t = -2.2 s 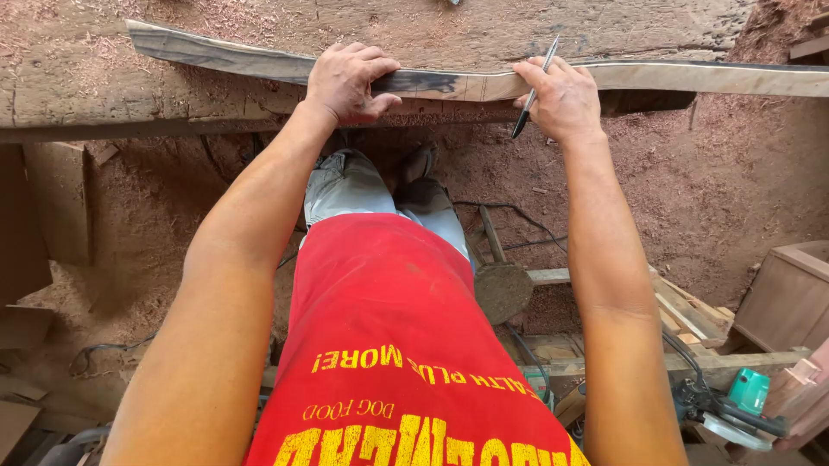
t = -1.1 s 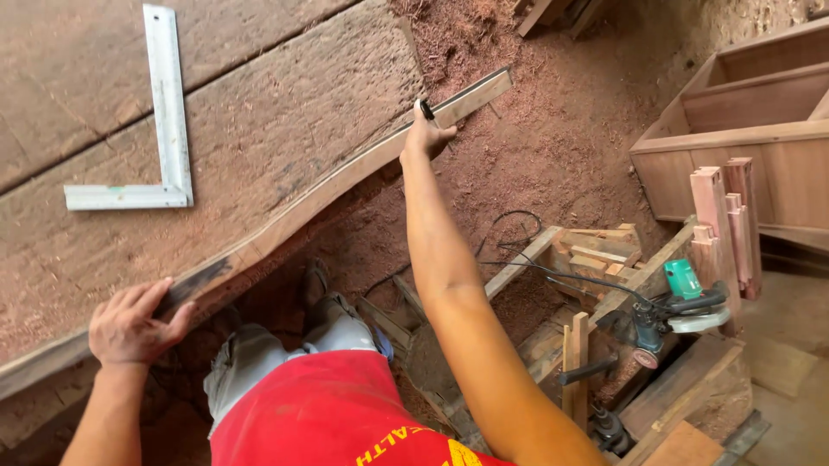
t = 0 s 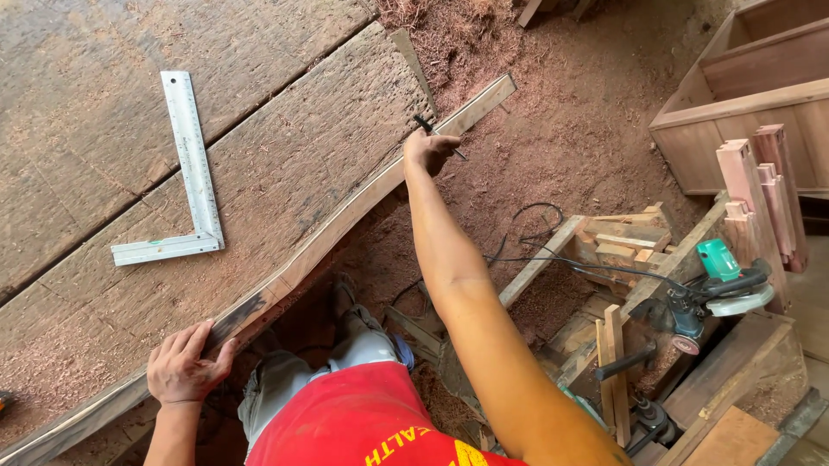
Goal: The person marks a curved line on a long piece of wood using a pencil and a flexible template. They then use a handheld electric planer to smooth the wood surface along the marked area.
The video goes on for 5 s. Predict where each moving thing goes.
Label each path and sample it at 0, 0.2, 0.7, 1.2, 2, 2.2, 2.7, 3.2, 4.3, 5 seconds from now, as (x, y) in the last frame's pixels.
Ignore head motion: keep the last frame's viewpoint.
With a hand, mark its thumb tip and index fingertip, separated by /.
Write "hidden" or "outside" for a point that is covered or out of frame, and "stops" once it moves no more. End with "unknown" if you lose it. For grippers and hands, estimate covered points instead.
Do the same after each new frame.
black and silver pen: (438, 136) (439, 136) (446, 147) (447, 127) (341, 298) (292, 323) (247, 337) (272, 315) (328, 258) (397, 192)
long curved wooden template strip: (285, 281) (286, 281) (284, 291) (296, 275) (276, 275) (271, 277) (263, 277) (259, 277) (269, 265) (272, 262)
left hand: (232, 337)/(209, 322) (231, 338)/(209, 323) (231, 344)/(211, 325) (238, 333)/(220, 313) (219, 316)/(213, 306) (221, 318)/(213, 309) (220, 319)/(211, 309) (217, 318)/(209, 309) (221, 310)/(211, 302) (220, 308)/(210, 302)
right hand: (425, 135)/(462, 138) (424, 135)/(461, 140) (438, 135)/(470, 149) (443, 112)/(460, 142) (326, 295)/(325, 291) (284, 326)/(278, 317) (242, 338)/(234, 334) (270, 314)/(261, 309) (323, 257)/(316, 251) (395, 193)/(388, 179)

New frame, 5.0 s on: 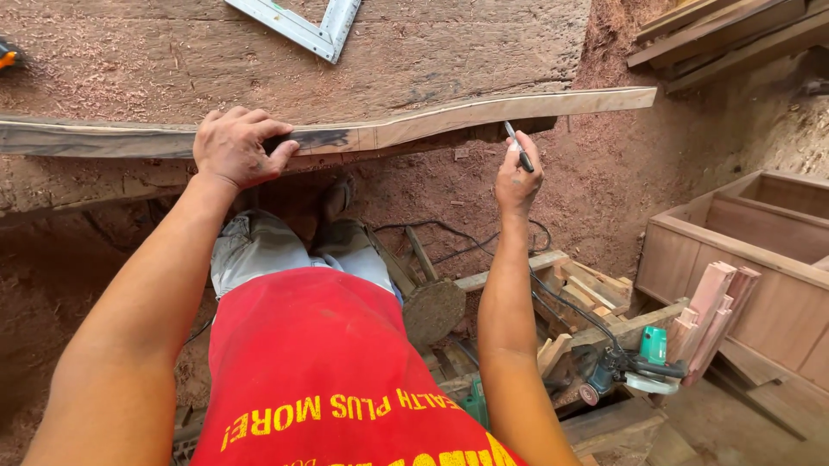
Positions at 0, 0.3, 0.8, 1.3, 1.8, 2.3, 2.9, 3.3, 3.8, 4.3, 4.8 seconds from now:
black and silver pen: (518, 148) (439, 158) (389, 167) (428, 118) (328, 110) (376, 112) (436, 99) (410, 101) (440, 87) (495, 137) (439, 189)
long curved wooden template strip: (369, 135) (368, 134) (362, 131) (355, 140) (346, 136) (351, 134) stops
left hand: (294, 146)/(285, 132) (293, 144)/(285, 132) (292, 141)/(283, 128) (285, 150)/(277, 136) (288, 152)/(267, 141) (288, 151)/(266, 141) (286, 150)/(265, 142) (285, 150)/(264, 143) (285, 150)/(264, 142) (281, 151)/(261, 133) (281, 148)/(259, 132)
right hand: (518, 147)/(519, 130) (436, 160)/(439, 144) (387, 167)/(386, 150) (412, 116)/(410, 109) (306, 118)/(307, 114) (359, 115)/(361, 115) (414, 102)/(417, 98) (398, 103)/(402, 103) (423, 91)/(426, 92) (489, 131)/(478, 138) (439, 196)/(434, 188)

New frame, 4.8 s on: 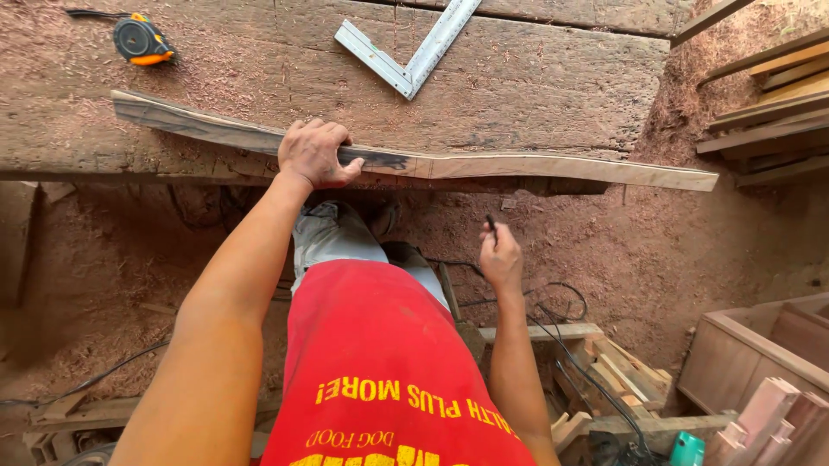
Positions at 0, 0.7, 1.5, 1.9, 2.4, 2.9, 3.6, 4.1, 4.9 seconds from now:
black and silver pen: (492, 228) (473, 266) (444, 251) (434, 210) (396, 190) (311, 186) (383, 143) (388, 140) (78, 169)
long curved wooden template strip: (425, 166) (425, 156) (423, 156) (425, 156) (422, 157) (421, 152) (421, 150) (417, 151) (378, 139)
left hand: (360, 163)/(346, 146) (361, 154)/(345, 136) (359, 147)/(350, 132) (356, 139)/(355, 129) (353, 149)/(357, 137) (354, 149)/(358, 134) (295, 139)/(304, 118) (249, 127)/(253, 110) (220, 127)/(226, 112)
right hand: (491, 234)/(488, 226) (469, 273)/(470, 267) (442, 243)/(447, 249) (438, 213)/(441, 200) (390, 192)/(397, 180) (319, 194)/(321, 180) (370, 180)/(371, 163) (365, 178)/(367, 160) (66, 161)/(60, 146)

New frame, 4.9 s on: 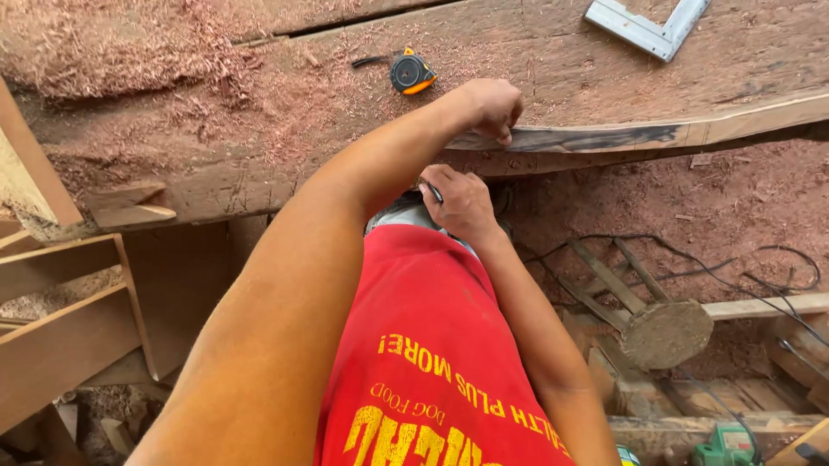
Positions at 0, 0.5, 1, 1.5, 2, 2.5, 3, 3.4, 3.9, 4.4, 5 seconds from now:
black and silver pen: (434, 193) (451, 178) (583, 188) (526, 190) (445, 185) (597, 202) (757, 201) (751, 138) (760, 141) (828, 212) (792, 208)
long curved wooden template strip: (696, 132) (687, 135) (688, 147) (685, 154) (680, 147) (691, 160) (682, 154) (684, 155) (706, 163) (726, 160) (741, 166)
left hand: (502, 144)/(505, 129) (501, 146)/(504, 133) (499, 153)/(503, 136) (496, 155)/(501, 138) (492, 151)/(496, 136) (499, 160)/(502, 142) (497, 159)/(487, 140) (497, 151)/(480, 137) (677, 192)/(704, 166) (712, 185)/(732, 163) (715, 186)/(736, 169)
right hand: (425, 187)/(424, 175) (450, 187)/(447, 174) (588, 190)/(587, 180) (520, 199)/(525, 188) (441, 198)/(442, 185) (600, 204)/(602, 195) (741, 208)/(749, 190) (739, 178)/(730, 155) (738, 191)/(733, 165) (823, 217)/outside (791, 216)/(794, 204)

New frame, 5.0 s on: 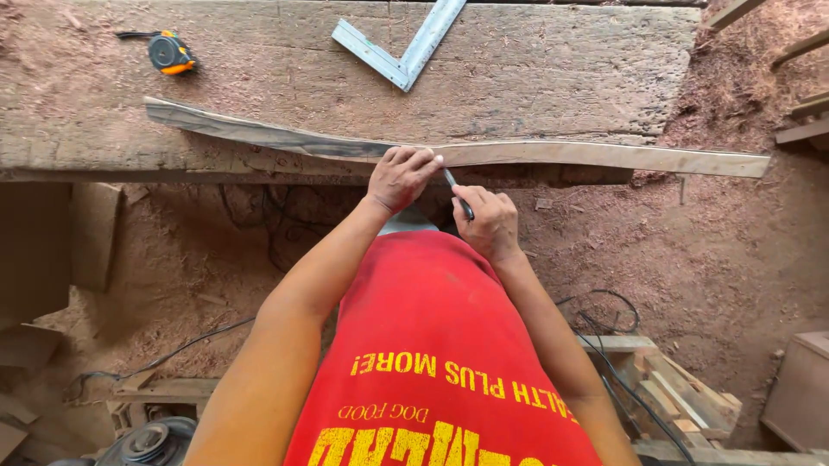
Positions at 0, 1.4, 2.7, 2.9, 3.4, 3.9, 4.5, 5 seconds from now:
black and silver pen: (457, 193) (540, 200) (435, 206) (462, 203) (553, 200) (580, 204) (519, 196) (561, 195)
long curved wooden template strip: (446, 155) (436, 158) (429, 159) stops
right hand: (457, 200)/(457, 189) (542, 209)/(541, 196) (431, 214)/(429, 204) (460, 212)/(458, 200) (549, 205)/(549, 195) (577, 210)/(576, 201) (513, 202)/(514, 190) (560, 201)/(561, 192)

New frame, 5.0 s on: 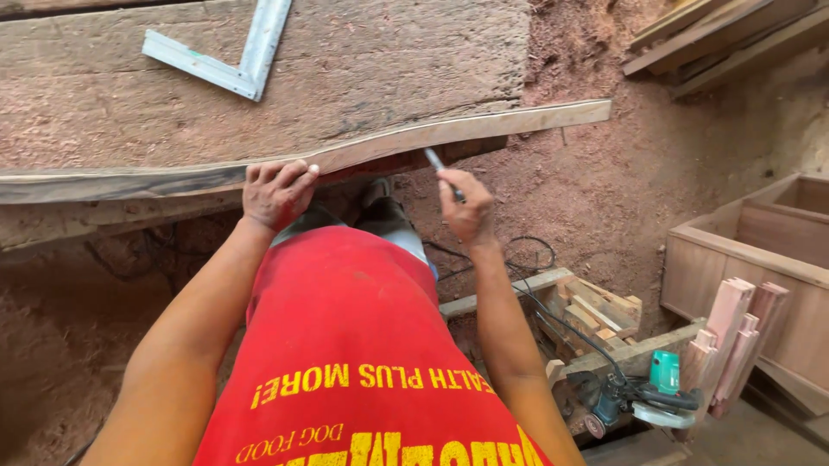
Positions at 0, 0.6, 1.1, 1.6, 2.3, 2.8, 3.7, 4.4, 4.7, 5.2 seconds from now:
black and silver pen: (443, 173) (564, 153) (516, 151) (520, 144) (528, 153) (479, 166) (594, 152) (622, 136) (616, 134) (613, 125)
long curved wooden template strip: (301, 167) (308, 165) (307, 170) (307, 167) (298, 174) (295, 163) (301, 152) (335, 158) (339, 154) (345, 153)
left hand: (312, 179)/(317, 169) (317, 176)/(323, 168) (318, 179)/(324, 172) (330, 183)/(334, 162) (453, 149)/(469, 134) stops
right hand: (444, 180)/(442, 171) (564, 155)/(562, 148) (533, 131)/(525, 146) (510, 124)/(510, 133) (515, 137)/(517, 145) (478, 168)/(481, 157) (597, 149)/(597, 145) (625, 138)/(625, 132) (619, 135)/(620, 129) (614, 124)/(613, 120)

